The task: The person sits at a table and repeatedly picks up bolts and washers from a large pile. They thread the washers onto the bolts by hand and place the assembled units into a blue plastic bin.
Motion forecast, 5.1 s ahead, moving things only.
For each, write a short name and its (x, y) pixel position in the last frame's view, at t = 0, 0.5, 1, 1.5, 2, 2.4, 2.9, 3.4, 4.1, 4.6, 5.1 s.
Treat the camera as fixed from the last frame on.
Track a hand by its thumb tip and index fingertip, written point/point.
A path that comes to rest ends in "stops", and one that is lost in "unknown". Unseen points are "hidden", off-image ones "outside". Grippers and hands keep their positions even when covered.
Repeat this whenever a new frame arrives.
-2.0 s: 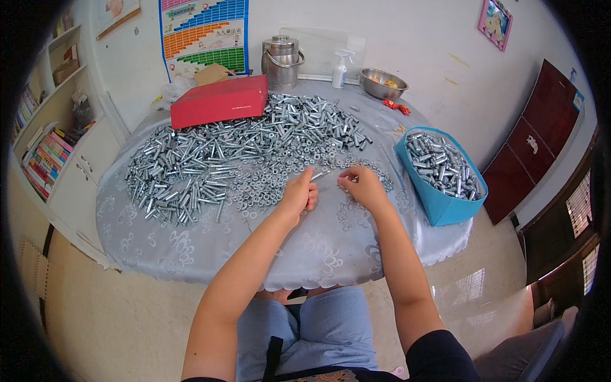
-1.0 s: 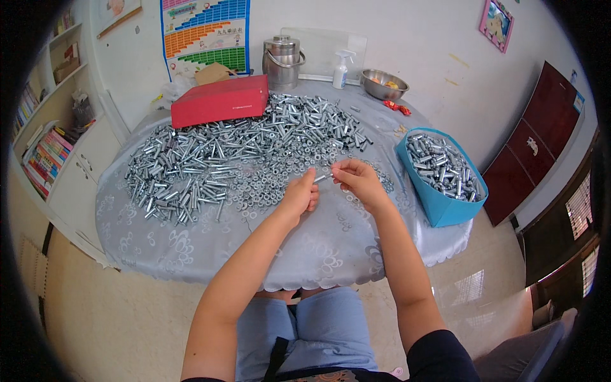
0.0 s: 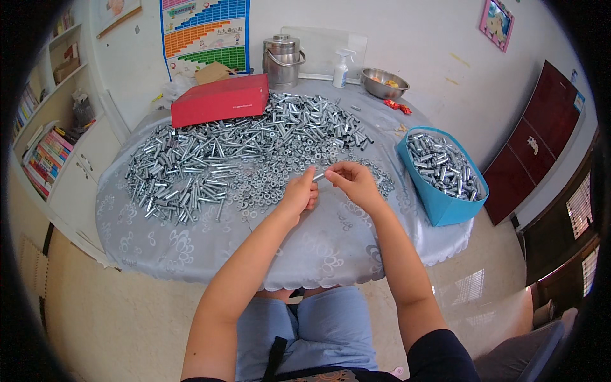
right hand: (329, 174)/(329, 173) (356, 175)/(358, 170) (355, 180)/(356, 173) (351, 164)/(354, 161) (335, 170)/(333, 167) (339, 169)/(332, 170) (330, 172)/(325, 168) (329, 170)/(330, 185) (328, 179)/(327, 188) (329, 182)/(323, 185) (331, 185)/(328, 182)

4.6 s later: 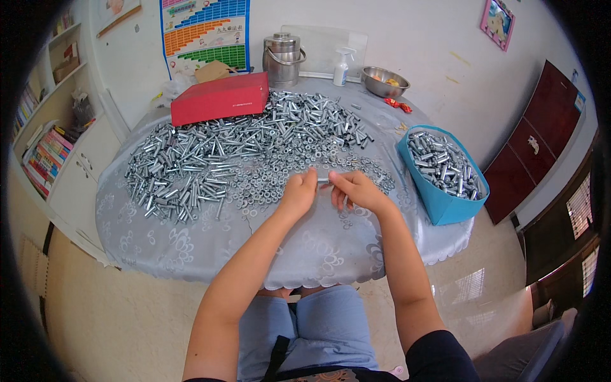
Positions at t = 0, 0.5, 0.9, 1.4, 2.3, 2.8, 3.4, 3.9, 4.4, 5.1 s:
silver sleeved bolt: (322, 180) (322, 179) (319, 178) (312, 173) (309, 168) (315, 171) (317, 174) stops
small steel hex nut: (330, 180) (330, 178) (330, 177) (319, 194) (328, 161) (325, 166) (325, 172) (328, 177) stops
left hand: (312, 167)/(314, 192) (312, 166)/(311, 189) (312, 165)/(311, 188) (305, 163)/(304, 183) (304, 165)/(296, 182) (308, 167)/(299, 183) (309, 163)/(305, 184) (309, 164)/(307, 185) (310, 166)/(310, 186) (311, 167)/(311, 189)
right hand: (330, 181)/(324, 184) (332, 184)/(328, 181) (331, 180)/(327, 178) (327, 182)/(328, 181) (332, 169)/(332, 159) (330, 171)/(330, 161) (328, 172)/(325, 170) (328, 177)/(330, 181) (329, 180)/(329, 181) (326, 183)/(325, 178)

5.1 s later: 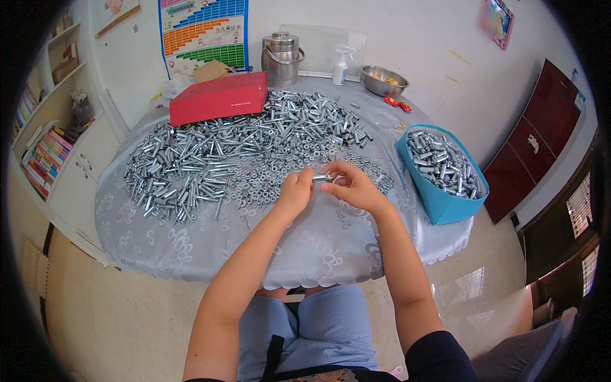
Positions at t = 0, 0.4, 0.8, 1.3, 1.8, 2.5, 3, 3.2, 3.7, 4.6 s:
left hand: (310, 166)/(310, 188) (311, 167)/(311, 193) (310, 166)/(307, 191) (311, 166)/(310, 187) (310, 166)/(311, 184) (309, 163)/(308, 185) (310, 164)/(307, 188) (308, 165)/(304, 185) (308, 163)/(310, 175) (326, 178)/(309, 188)
right hand: (325, 183)/(324, 178) (325, 184)/(327, 186) (324, 177)/(328, 194) (323, 177)/(327, 192) (324, 175)/(326, 191) (323, 181)/(321, 180) (324, 178)/(322, 182) (324, 175)/(326, 195) (319, 178)/(322, 199) (333, 162)/(339, 191)

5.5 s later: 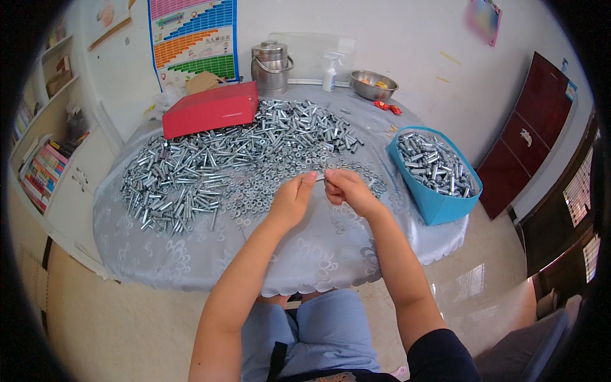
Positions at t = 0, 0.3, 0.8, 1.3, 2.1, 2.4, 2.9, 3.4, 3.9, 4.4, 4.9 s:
left hand: (312, 175)/(310, 190) (318, 182)/(309, 185) (311, 174)/(302, 176) (310, 176)/(302, 177) (198, 175)/(197, 171) (185, 204)/(186, 199) (179, 211)/(177, 206) (179, 213)/(174, 205) (166, 192)/(159, 195) (176, 211)/(169, 206) (186, 185)/(177, 181)
right hand: (330, 167)/(342, 188) (328, 169)/(340, 188) (438, 153)/(424, 140) (435, 154)/(419, 142) (345, 155)/(338, 166) (335, 161)/(332, 171) (336, 161)/(333, 170) (333, 163)/(329, 173) (334, 163)/(329, 172) (336, 161)/(333, 171) (328, 167)/(324, 174)

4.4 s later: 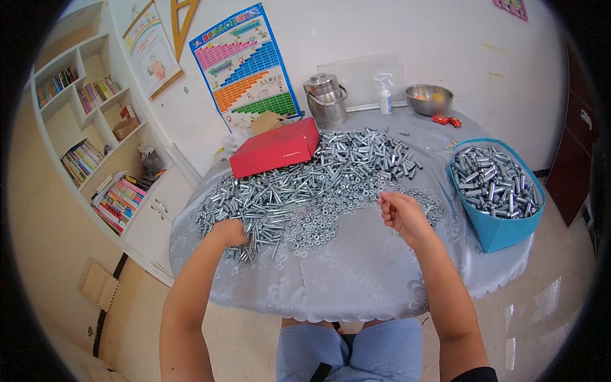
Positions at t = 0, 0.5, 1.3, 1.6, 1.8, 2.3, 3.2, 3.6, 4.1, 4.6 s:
silver threaded bolt: hidden hidden (365, 203) (376, 200) (375, 205) (379, 201) (372, 208) (367, 220) stops
left hand: (246, 241)/(240, 236) (254, 219)/(246, 216) (360, 205)/(364, 207) (366, 217)/(361, 196) (373, 219)/(365, 197) (362, 207)/(365, 201) (372, 214)/(369, 200) (360, 208)/(359, 200) (355, 205)/(355, 200) (354, 205)/(354, 202)
right hand: (385, 193)/(382, 203) (377, 200)/(375, 206) (371, 209)/(371, 198) (386, 192)/(385, 185) (384, 194)/(383, 187) (390, 189)/(388, 185) (378, 198)/(373, 198) (396, 215)/(397, 205) (398, 223)/(398, 216) (380, 219)/(382, 216)

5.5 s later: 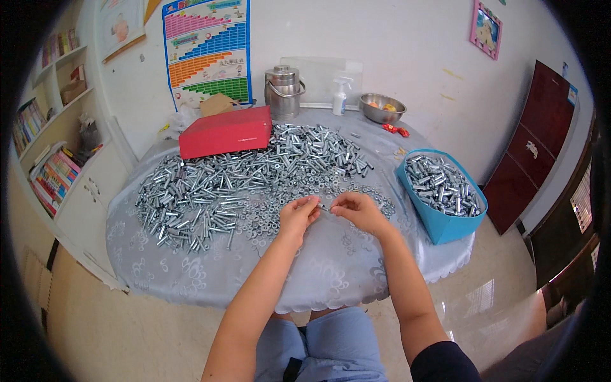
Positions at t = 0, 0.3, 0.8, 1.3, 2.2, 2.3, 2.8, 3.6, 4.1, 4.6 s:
silver threaded bolt: (323, 207) (322, 205) (320, 207) (325, 209) (311, 199) (312, 199) (316, 201) (320, 204) (314, 200) (314, 201)
small steel washer: hidden hidden hidden hidden hidden hidden (348, 203) (327, 201) hidden hidden
left hand: (314, 198)/(314, 198) (317, 199)/(317, 199) (312, 198)/(314, 199) (315, 192)/(325, 217) (307, 193)/(304, 212) (308, 193)/(305, 212) (312, 195)/(309, 213) (316, 196)/(313, 213) (312, 193)/(308, 212) (312, 193)/(308, 213)
right hand: (336, 209)/(335, 206) (332, 211)/(331, 206) (329, 211)/(330, 205) (336, 205)/(336, 201) (356, 212)/(357, 205) (353, 212)/(353, 204) (348, 208)/(349, 202) (332, 203)/(331, 201) (349, 192)/(351, 186) (361, 202)/(361, 195)

